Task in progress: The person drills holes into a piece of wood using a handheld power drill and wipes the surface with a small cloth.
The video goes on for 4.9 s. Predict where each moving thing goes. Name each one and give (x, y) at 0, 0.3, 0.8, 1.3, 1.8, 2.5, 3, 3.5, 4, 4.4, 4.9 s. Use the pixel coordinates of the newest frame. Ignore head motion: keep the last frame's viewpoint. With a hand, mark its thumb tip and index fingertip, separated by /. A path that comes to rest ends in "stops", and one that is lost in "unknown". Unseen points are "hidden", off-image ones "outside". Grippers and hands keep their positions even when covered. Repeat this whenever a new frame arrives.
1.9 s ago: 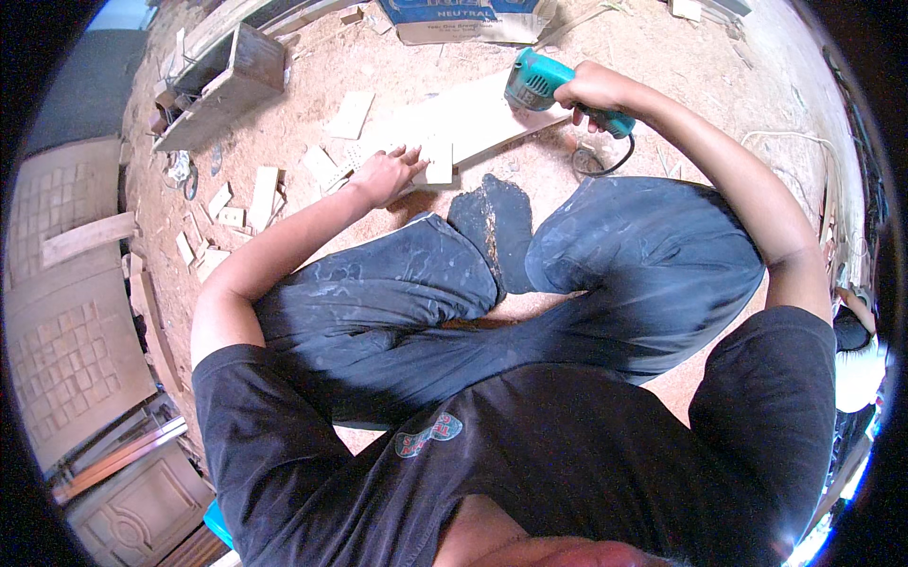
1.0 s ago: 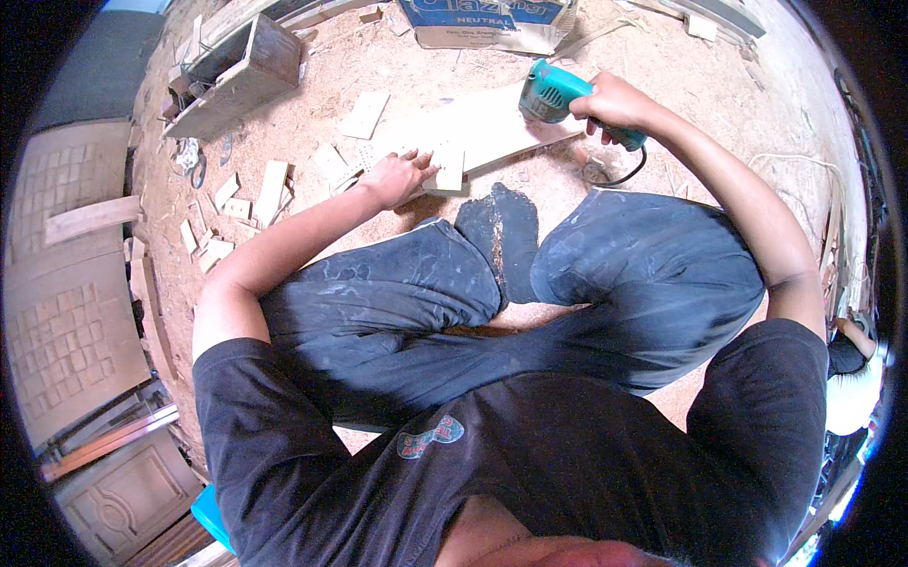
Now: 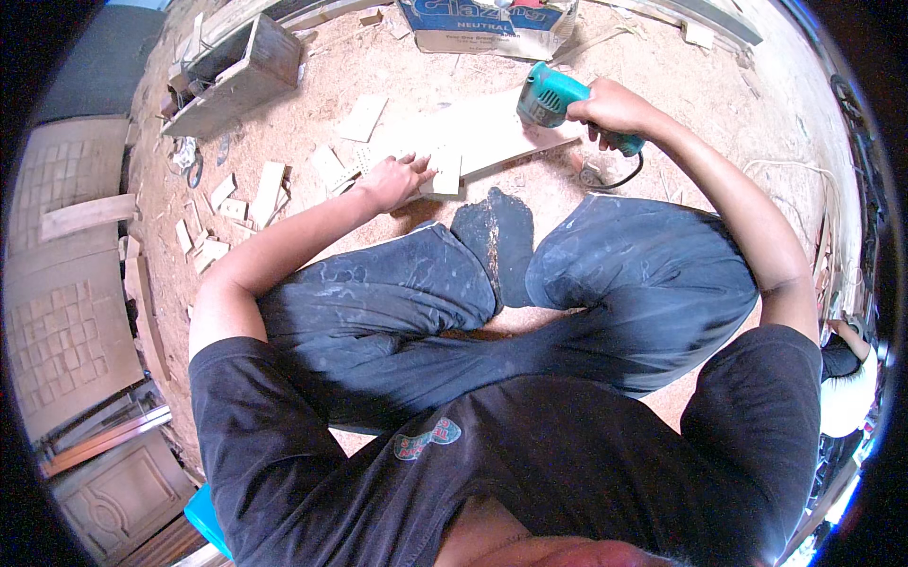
teal corded power drill: (556, 96) (561, 89) (613, 74) (641, 90) (653, 93) (658, 95) (649, 91) (658, 95) (649, 92) (647, 95) (620, 92)
small thin wood piece with one white side: (441, 173) (440, 172) (442, 174) (443, 178) (513, 140) (492, 81) (503, 119) (532, 100) (523, 111) (516, 118) (484, 138)
left hand: (414, 188)/(432, 168) (414, 189)/(431, 168) (412, 190)/(435, 166) (419, 190)/(428, 170) (505, 129)/(501, 126) (481, 83)/(477, 81) (495, 104)/(489, 104) (509, 94)/(507, 95) (433, 52)/(431, 56) (495, 110)/(492, 108) (420, 110)/(423, 97)
right hand: (573, 113)/(590, 123) (579, 107)/(591, 116) (633, 93)/(638, 106) (662, 100)/(658, 112) (677, 99)/(674, 113) (678, 102)/(673, 117) (680, 105)/(675, 120) (679, 105)/(672, 116) (671, 100)/(664, 113) (673, 105)/(666, 117) (647, 107)/(641, 119)

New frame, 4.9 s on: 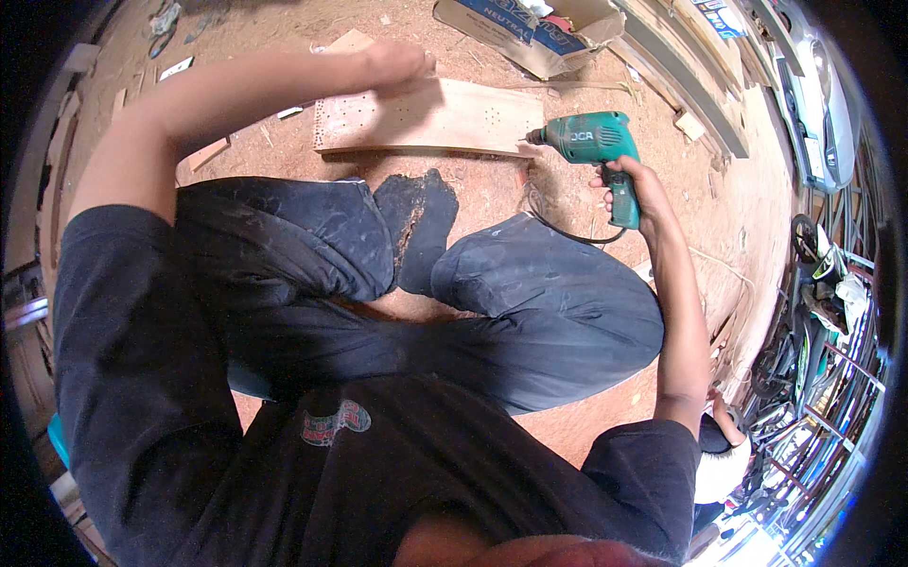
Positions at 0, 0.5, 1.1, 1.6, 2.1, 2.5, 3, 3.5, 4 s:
teal corded power drill: (597, 139) (576, 124) (574, 120) (574, 120) (571, 119) (570, 120) (565, 128) (566, 136) (563, 123)
small thin wood piece with one white side: (448, 122) (405, 129) stops
left hand: (406, 72)/(416, 61) (374, 135)/(389, 122) (378, 135)/(394, 120) (379, 135)/(393, 122) (386, 136)/(393, 123) (386, 137)/(392, 125) stops
right hand: (615, 162)/(603, 169) (595, 150)/(583, 157) (593, 147)/(585, 155) (591, 147)/(581, 155) (590, 146)/(580, 154) (588, 145)/(578, 155) (575, 156)/(568, 167) (575, 171)/(567, 176) (574, 148)/(570, 159)

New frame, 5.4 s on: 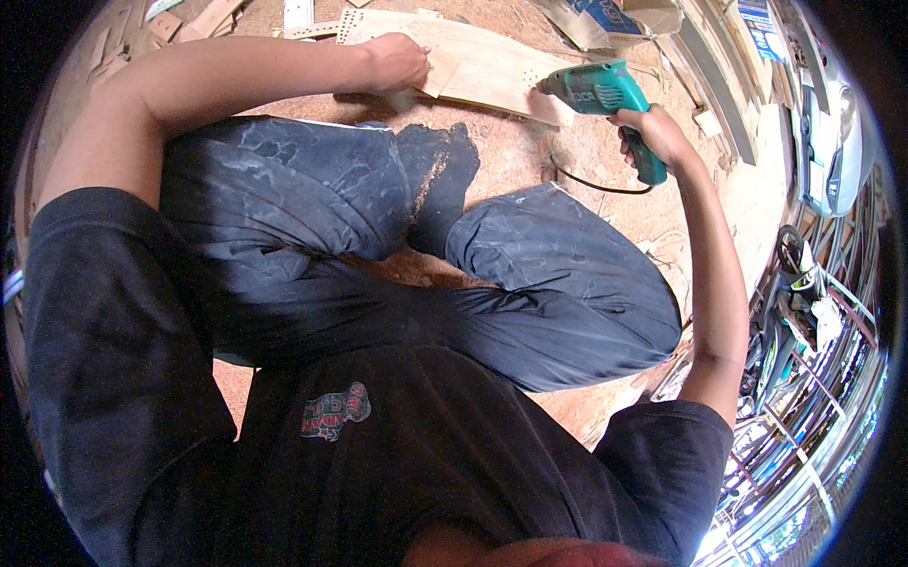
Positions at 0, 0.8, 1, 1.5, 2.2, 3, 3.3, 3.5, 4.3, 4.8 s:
teal corded power drill: (603, 89) (599, 91) (599, 92) (596, 91) (600, 90) (622, 94) (630, 90) (625, 89) (615, 85) (616, 83)
left hand: (409, 74)/(408, 68) (408, 74)/(401, 69) (405, 74)/(401, 69) (404, 79)/(406, 75) (406, 73)/(414, 65) (398, 83)/(418, 73) stops
right hand: (615, 118)/(623, 134) (608, 119)/(617, 132) (608, 120)/(617, 134) (609, 120)/(611, 130) (613, 119)/(612, 124) (635, 119)/(631, 127) (638, 112)/(632, 120) (635, 112)/(627, 118) (623, 108)/(620, 116) (624, 107)/(620, 116)

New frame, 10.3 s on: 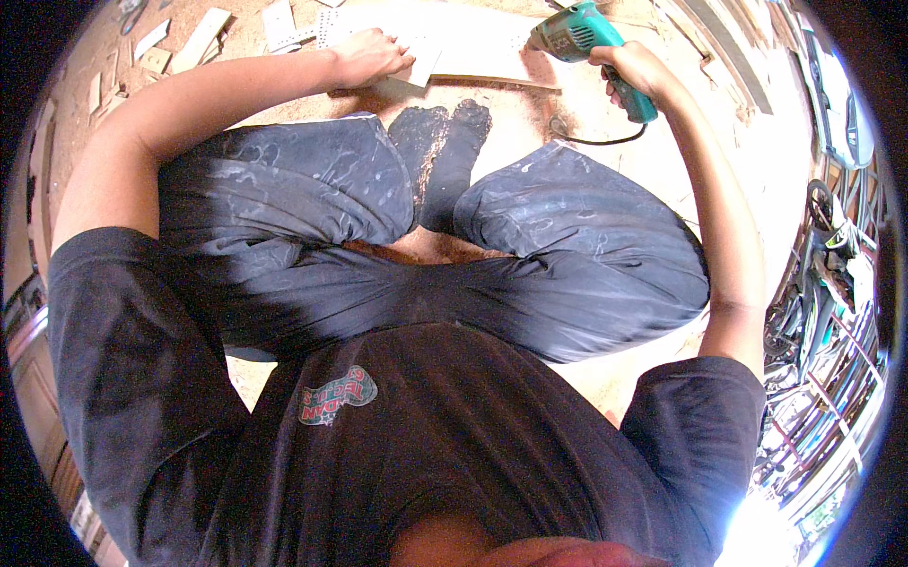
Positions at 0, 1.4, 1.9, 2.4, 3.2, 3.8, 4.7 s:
right hand: (590, 54)/(603, 71) (595, 57)/(598, 67) (615, 53)/(613, 62) (611, 50)/(608, 58) (603, 47)/(604, 57) stops

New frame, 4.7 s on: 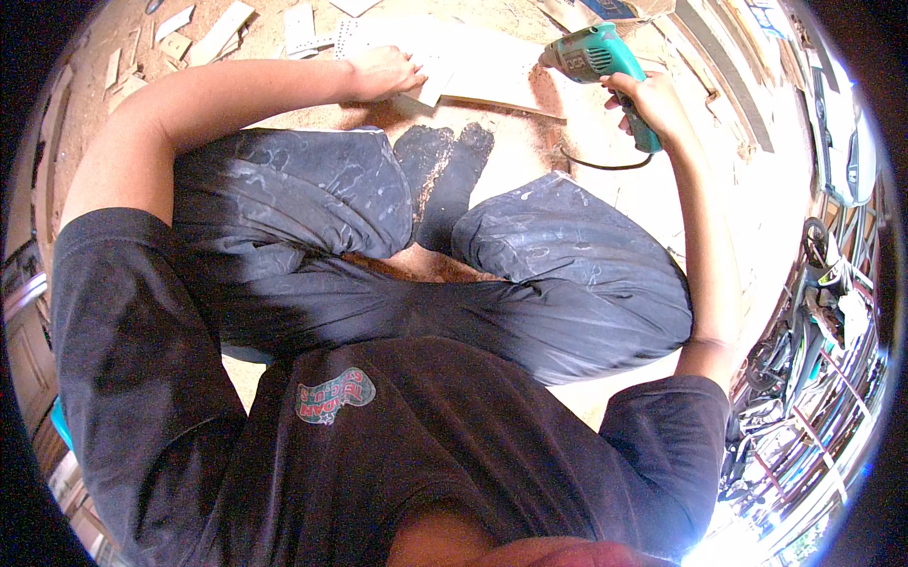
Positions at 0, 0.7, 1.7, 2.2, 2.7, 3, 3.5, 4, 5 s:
teal corded power drill: (597, 54) (599, 55) (595, 55) (594, 57) (593, 58) (593, 58) (597, 59) (625, 57) (713, 118)
small thin wood piece with one white side: (427, 85) (428, 84) (429, 83) (430, 83) (430, 85) (427, 85) (427, 84) (421, 84) (522, 11)
left hand: (395, 84)/(416, 72) (397, 82)/(415, 72) (393, 82)/(416, 69) (394, 80)/(418, 69) (397, 81)/(418, 70) (395, 82)/(416, 70) (393, 84)/(420, 72) (389, 88)/(408, 74) (502, 12)/(505, 5)
right hand: (608, 79)/(613, 90) (608, 75)/(610, 90) (605, 77)/(611, 90) (601, 79)/(604, 89) (602, 81)/(602, 94) (606, 83)/(603, 90) (605, 82)/(605, 90) (627, 72)/(628, 84) (721, 133)/(705, 138)

